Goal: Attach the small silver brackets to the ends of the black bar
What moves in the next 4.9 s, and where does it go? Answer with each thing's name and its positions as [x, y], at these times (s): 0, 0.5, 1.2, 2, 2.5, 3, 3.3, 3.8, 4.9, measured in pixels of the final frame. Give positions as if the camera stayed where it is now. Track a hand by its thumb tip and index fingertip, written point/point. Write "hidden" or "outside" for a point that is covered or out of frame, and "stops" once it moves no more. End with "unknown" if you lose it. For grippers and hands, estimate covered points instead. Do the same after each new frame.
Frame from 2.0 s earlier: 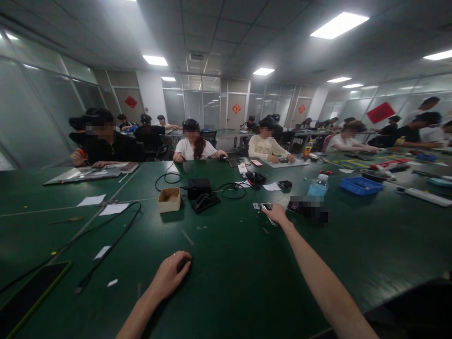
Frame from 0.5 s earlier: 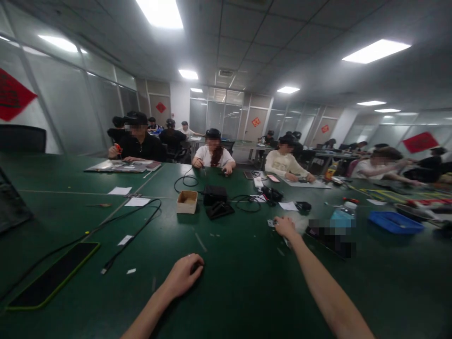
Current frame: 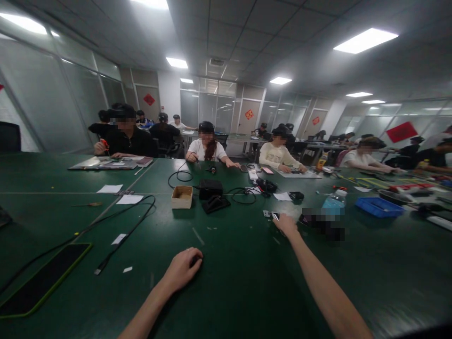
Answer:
black bar with silver frame: [277, 219] [279, 218] [281, 218] [280, 218] [283, 222] [283, 224] [282, 225] [213, 276] [204, 275]

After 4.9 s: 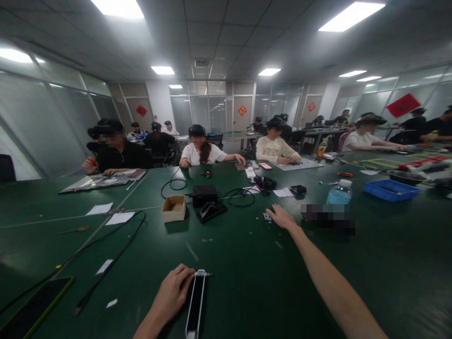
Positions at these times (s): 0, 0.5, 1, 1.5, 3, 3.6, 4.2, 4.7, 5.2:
black bar with silver frame: [196, 303] [196, 303] [196, 303] [196, 303] [203, 290] [203, 298] [207, 305] [210, 301] [210, 304]
pile of small silver brackets and screws: [268, 218] [253, 226] [241, 240] [247, 239] stops
right hand: [267, 210]/[272, 205] [248, 226]/[248, 216] [236, 237]/[239, 226] [246, 216]/[250, 211] [215, 273]/[208, 276] [213, 273]/[209, 277] [213, 275]/[212, 275] [213, 272]/[210, 273] [221, 271]/[219, 256]

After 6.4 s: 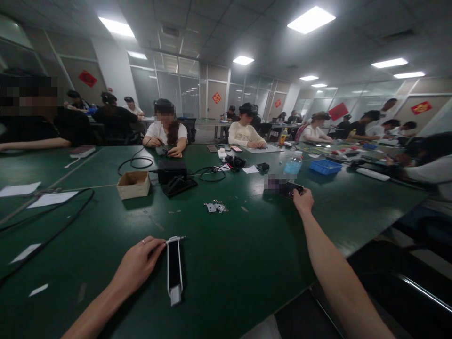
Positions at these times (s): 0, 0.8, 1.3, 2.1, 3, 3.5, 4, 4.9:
right hand: [295, 190]/[301, 189] [298, 190]/[300, 190] [300, 188]/[299, 190] [300, 189]/[300, 190] [334, 186]/[325, 180] unknown

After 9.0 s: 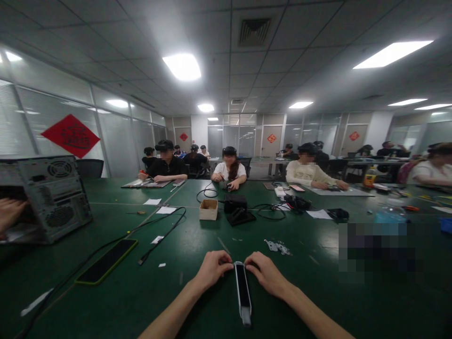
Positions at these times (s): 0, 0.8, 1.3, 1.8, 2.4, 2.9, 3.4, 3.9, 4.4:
right hand: [249, 265]/[245, 268] [251, 266]/[249, 262] [293, 244]/[284, 236] [287, 241]/[283, 241] [290, 242]/[286, 235] [257, 255]/[250, 248] [255, 264]/[248, 256] [253, 265]/[247, 257] [252, 268]/[247, 253]

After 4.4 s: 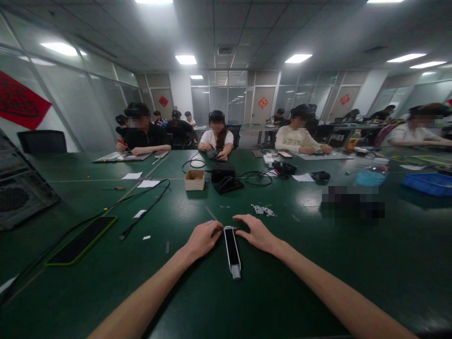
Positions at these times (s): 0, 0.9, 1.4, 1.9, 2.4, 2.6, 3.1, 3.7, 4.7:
left hand: [220, 231]/[224, 230] [219, 232]/[223, 227] [219, 232]/[223, 227] [220, 233]/[223, 226] [230, 234]/[231, 230] [230, 234]/[232, 232] [218, 230]/[221, 230] [215, 233]/[217, 233] [220, 228]/[220, 229]
right hand: [237, 232]/[232, 219] [276, 212]/[275, 210] [277, 214]/[278, 217] [278, 213]/[278, 214] [237, 228]/[239, 226] [231, 232]/[235, 229] [239, 227]/[237, 224] [237, 227]/[236, 231] [238, 227]/[236, 226]

